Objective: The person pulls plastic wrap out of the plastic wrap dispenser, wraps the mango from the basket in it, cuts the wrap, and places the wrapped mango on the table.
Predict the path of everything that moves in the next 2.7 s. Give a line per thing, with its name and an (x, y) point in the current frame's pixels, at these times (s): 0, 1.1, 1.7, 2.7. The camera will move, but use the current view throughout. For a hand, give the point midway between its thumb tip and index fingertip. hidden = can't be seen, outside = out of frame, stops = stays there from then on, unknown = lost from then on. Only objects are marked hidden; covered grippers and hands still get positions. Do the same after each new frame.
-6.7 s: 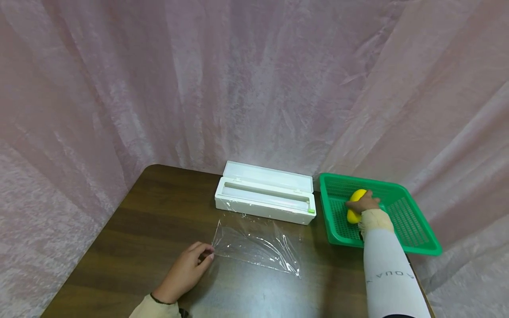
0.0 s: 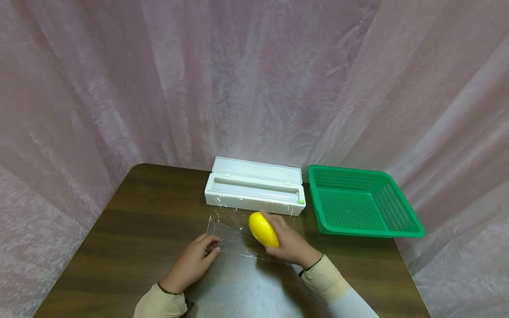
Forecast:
yellow mango: (264, 231) (251, 244) stops
left hand: (219, 245) (228, 240) (237, 234) (245, 237)
right hand: (263, 229) (252, 242) stops

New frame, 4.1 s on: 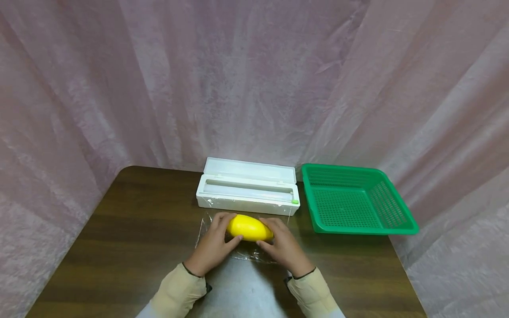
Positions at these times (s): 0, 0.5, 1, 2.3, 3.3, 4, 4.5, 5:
left hand: (237, 225) (234, 222) (233, 226) (220, 230) (202, 248) (200, 249) (199, 246) (201, 241)
right hand: (256, 230) (253, 223) (252, 227) (272, 232) (282, 254) (283, 255) (284, 253) (286, 250)

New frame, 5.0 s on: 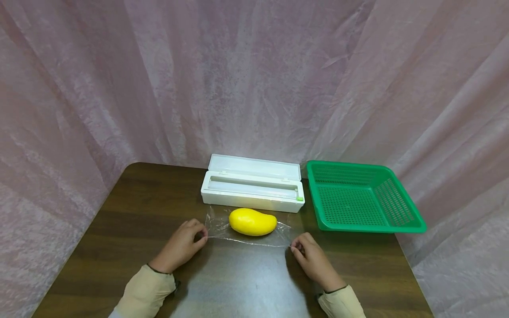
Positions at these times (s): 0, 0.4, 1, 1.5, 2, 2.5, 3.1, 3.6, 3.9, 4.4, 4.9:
yellow mango: (252, 223) (253, 227) (253, 220) (253, 217) (254, 214) (254, 211) stops
clear plastic wrap sheet: (250, 233) (251, 231) (252, 224) (253, 221) (253, 216) (254, 213) (255, 211) stops
left hand: (205, 237) (206, 235) (206, 226) (209, 217) (210, 210) (211, 203) (211, 197) (213, 192) (214, 191) (219, 189) (219, 189)
right hand: (290, 247) (291, 244) (293, 237) (293, 230) (295, 223) (296, 214) (295, 207) (295, 202) (293, 200) (291, 198) (288, 198)

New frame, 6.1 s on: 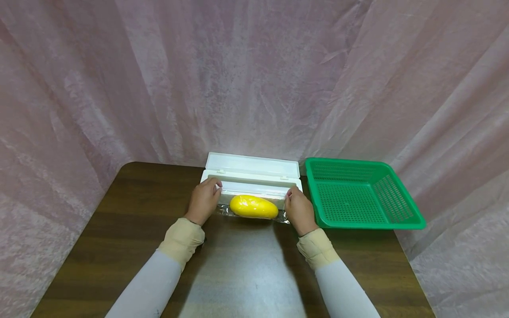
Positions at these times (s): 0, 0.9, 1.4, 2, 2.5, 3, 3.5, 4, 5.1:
right hand: (285, 196) (286, 195) (286, 195) (286, 192) (256, 209) (249, 212) (252, 209) (254, 204) (256, 200)

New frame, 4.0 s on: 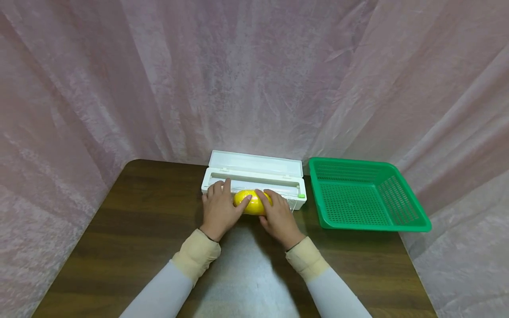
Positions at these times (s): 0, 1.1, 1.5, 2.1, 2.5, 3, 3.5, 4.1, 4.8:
yellow mango: (254, 202) (256, 202) (257, 200) (256, 198) (257, 197) (257, 195) (258, 189) (258, 183) (259, 176)
clear plastic wrap sheet: (254, 202) (256, 202) (257, 200) (256, 198) (257, 197) (257, 195) (258, 189) (258, 183) (259, 176)
left hand: (240, 191) (247, 198) (244, 196) (242, 195) (239, 192) (236, 190) (236, 185) (236, 180) (237, 173)
right hand: (257, 203) (259, 200) (261, 201) (263, 199) (266, 198) (267, 196) (268, 191) (268, 184) (269, 177)

